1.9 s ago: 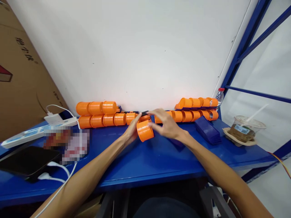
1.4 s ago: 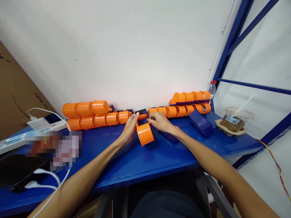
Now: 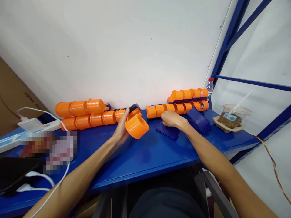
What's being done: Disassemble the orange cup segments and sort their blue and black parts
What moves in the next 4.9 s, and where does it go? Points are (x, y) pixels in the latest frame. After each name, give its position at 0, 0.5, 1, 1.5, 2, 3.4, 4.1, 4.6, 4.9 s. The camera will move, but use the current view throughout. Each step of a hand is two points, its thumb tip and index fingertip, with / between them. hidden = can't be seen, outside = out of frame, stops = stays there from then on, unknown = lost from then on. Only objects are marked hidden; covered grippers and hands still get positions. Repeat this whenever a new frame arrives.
orange cup segment with black tip: (136, 124) (139, 123) (141, 124) (141, 110) (108, 102) (108, 105) stops
orange cup segment with black tip: (151, 112) (151, 112) (151, 112) (151, 112) (151, 112) (151, 112) (151, 112) (144, 113) (136, 125)
left hand: (129, 109)/(139, 112) (130, 107)/(137, 111) (133, 109)/(139, 113) (138, 112)/(139, 120) (142, 123)/(143, 126) (146, 129)/(144, 133) (146, 128)/(143, 133) (133, 112)/(136, 116) (133, 109)/(139, 114)
right hand: (165, 120)/(164, 122) (154, 113)/(157, 117) (150, 122)/(138, 113) (143, 120)/(137, 106) (108, 107)/(108, 101) (119, 121)/(122, 111) (166, 102)/(161, 91) (147, 119)/(142, 112) (135, 128)/(130, 120)

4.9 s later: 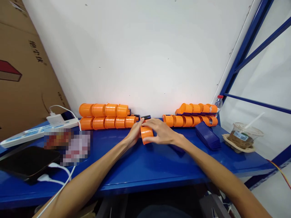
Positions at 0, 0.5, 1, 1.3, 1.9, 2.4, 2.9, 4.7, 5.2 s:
orange cup segment with black tip: (147, 132) (154, 137) (157, 139) (150, 134) (148, 133) (150, 132) (155, 118) (143, 122) (143, 122)
dark blue plastic cover: hidden hidden hidden (164, 132) (175, 140) (177, 143) stops
left hand: (146, 117)/(149, 122) (151, 119)/(151, 124) (152, 120)/(150, 124) (143, 112)/(150, 121) (143, 117)/(150, 120) (144, 117)/(149, 121) (149, 122)/(150, 130) unknown
right hand: (146, 135)/(142, 127) (155, 125)/(157, 131) (157, 125)/(159, 130) (161, 123)/(162, 127) (171, 130)/(170, 130) (168, 124)/(162, 121) (155, 129)/(152, 114) (144, 136)/(136, 132) unknown

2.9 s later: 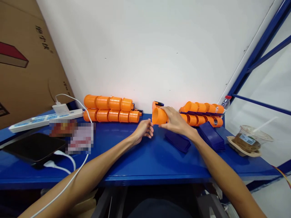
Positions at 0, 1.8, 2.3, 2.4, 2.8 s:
orange cup segment with black tip: (159, 115) (147, 117) stops
right hand: (159, 126)/(157, 110) (148, 132)/(140, 128) unknown

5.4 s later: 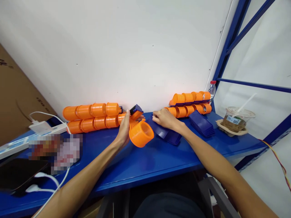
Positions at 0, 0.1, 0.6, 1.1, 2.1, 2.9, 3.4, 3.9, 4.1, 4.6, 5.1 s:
orange cup segment with black tip: (140, 130) (139, 129) (141, 129) hidden (143, 116) stops
orange cup segment with black tip: (177, 99) (177, 99) (177, 99) (177, 99) (177, 99) (175, 99) (173, 94) (133, 122) (136, 124) (141, 130) (146, 133)
dark blue plastic cover: (158, 128) (161, 126) (168, 132) hidden (167, 134) stops
right hand: (155, 117)/(155, 120) (158, 116)/(158, 119) (163, 122)/(163, 123) (152, 133)/(136, 123) (146, 123)/(144, 113) (175, 101)/(169, 90) (174, 100)/(170, 86) (139, 126)/(120, 118) (138, 131)/(121, 123) (147, 116)/(149, 122) (149, 118)/(150, 124)

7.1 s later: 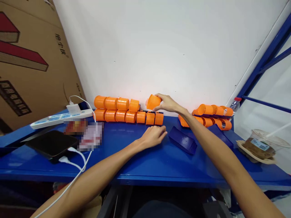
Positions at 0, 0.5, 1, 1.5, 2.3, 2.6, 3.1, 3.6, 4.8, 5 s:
orange cup segment with black tip: (153, 102) (143, 105) stops
orange cup segment with black tip: (203, 110) (203, 110) (203, 110) (201, 111) (194, 102) (158, 125) (157, 132) (159, 136) (153, 125) (151, 123)
left hand: (167, 132)/(164, 135) (168, 138)/(165, 141) (164, 132)/(161, 136) (164, 132)/(160, 137) (165, 121)/(162, 124) (155, 110)/(161, 117) (158, 113)/(159, 116) (160, 114)/(158, 120) unknown
right hand: (154, 110)/(153, 100) (145, 110)/(145, 105) (155, 106)/(156, 103) (205, 117)/(201, 110) (199, 108)/(194, 93) (162, 132)/(151, 121) (164, 121)/(165, 126) (167, 122)/(166, 127) (176, 124)/(176, 124) (174, 128)/(175, 127)

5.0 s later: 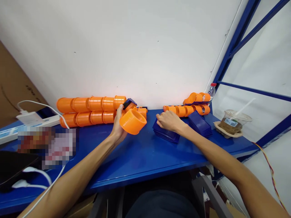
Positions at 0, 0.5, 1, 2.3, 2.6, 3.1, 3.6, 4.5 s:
orange cup segment with black tip: (133, 119) (134, 121) (136, 123) (134, 97) (130, 101) stops
orange cup segment with black tip: (170, 110) (170, 110) (170, 110) (170, 110) (170, 110) (170, 110) (168, 111) (142, 128)
stack of dark blue covers: (166, 133) (162, 129) (188, 125) hidden hidden (191, 127) stops
left hand: (122, 104)/(132, 106) (123, 105)/(135, 105) (125, 107)/(134, 106) (157, 130)/(151, 135) (157, 130)/(150, 135) (157, 131)/(150, 136) (157, 127)/(150, 132) (138, 107)/(142, 110)
right hand: (158, 120)/(159, 119) (167, 139)/(166, 133) (187, 134)/(189, 129) (137, 103)/(133, 93) (133, 107)/(130, 97) (151, 91)/(151, 83) (171, 118)/(167, 109) (148, 114)/(150, 119)

